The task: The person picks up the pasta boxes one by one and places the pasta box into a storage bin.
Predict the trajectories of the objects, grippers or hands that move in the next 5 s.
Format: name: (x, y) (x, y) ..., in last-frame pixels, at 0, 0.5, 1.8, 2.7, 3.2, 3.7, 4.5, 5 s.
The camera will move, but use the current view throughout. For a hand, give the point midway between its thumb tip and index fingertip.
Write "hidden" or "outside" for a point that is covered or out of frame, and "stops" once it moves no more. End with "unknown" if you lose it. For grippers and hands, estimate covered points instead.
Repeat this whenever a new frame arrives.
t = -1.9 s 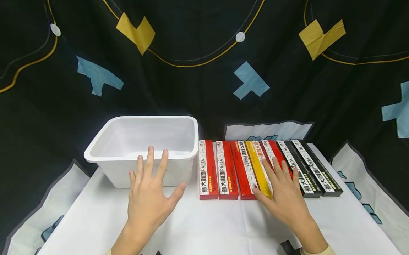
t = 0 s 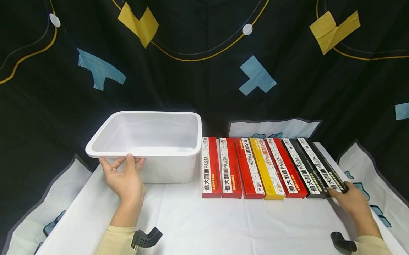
black pasta box: (322, 164) (327, 164) (293, 136) (213, 126) (182, 129) (163, 136) (159, 141) (160, 151)
right hand: (332, 184) (337, 178) (318, 145) (242, 123) (206, 122) (180, 125) (172, 130) (174, 127)

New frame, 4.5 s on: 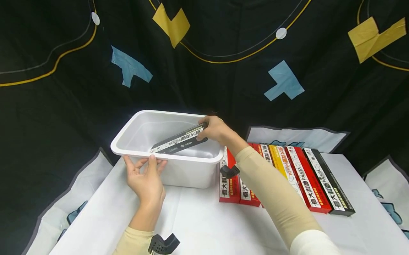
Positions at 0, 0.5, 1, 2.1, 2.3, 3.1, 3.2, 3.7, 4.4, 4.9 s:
black pasta box: (180, 140) (180, 150) stops
black pasta box: (328, 181) (328, 181) (328, 181) (328, 181) (328, 181) (333, 177) (332, 177) (331, 176) (346, 174) (350, 166)
right hand: (194, 130) (196, 128) (209, 128) (287, 147) (304, 154) (329, 190) (330, 191) (330, 194) (352, 182) (358, 174)

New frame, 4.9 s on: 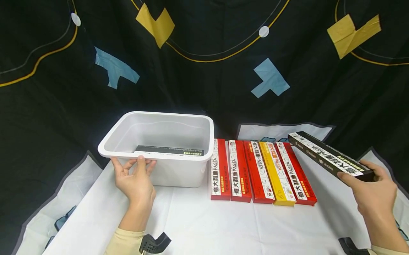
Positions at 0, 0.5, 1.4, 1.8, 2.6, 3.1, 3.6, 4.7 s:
black pasta box: (328, 157) (303, 142) (218, 132) (194, 135) (169, 143) (169, 145) hidden hidden
right hand: (342, 166) (325, 150) (251, 133) (225, 133) (181, 138) (173, 144) (174, 143) (240, 145)

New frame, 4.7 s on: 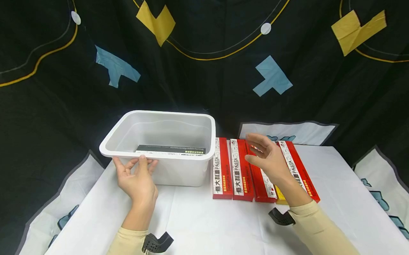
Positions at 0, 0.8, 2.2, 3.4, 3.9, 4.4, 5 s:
red pasta box: (298, 170) (298, 170) (298, 166) (309, 161) (303, 150) (277, 135) (230, 128)
right hand: (242, 145) (295, 166) (300, 182) (318, 171) (317, 161) (294, 144) (249, 134)

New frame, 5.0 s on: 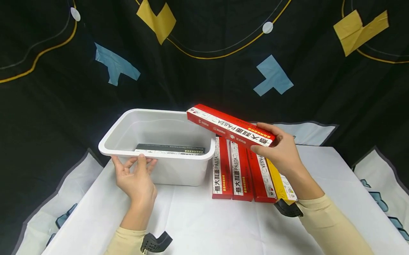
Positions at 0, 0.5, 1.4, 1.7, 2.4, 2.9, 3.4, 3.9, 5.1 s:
red pasta box: (231, 127) (190, 132) (172, 137) (171, 136) (170, 146) stops
yellow pasta box: (281, 182) (281, 182) (281, 182) (281, 182) (281, 182) (281, 182) (281, 182) (280, 166) (294, 164)
right hand: (249, 133) (207, 131) (184, 129) (184, 128) (204, 127) (249, 131) (277, 166) (280, 185) (300, 173)

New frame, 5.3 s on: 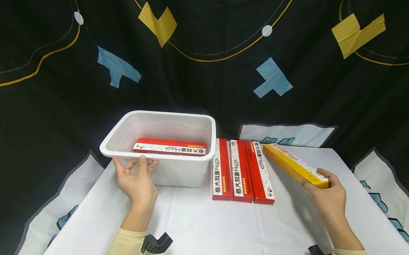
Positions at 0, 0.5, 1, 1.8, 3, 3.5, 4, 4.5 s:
yellow pasta box: (295, 165) (300, 155) (283, 141) (214, 137) (169, 146) hidden hidden hidden
right hand: (304, 173) (313, 166) (300, 154) (238, 144) (176, 143) (176, 142) (215, 144) (250, 168)

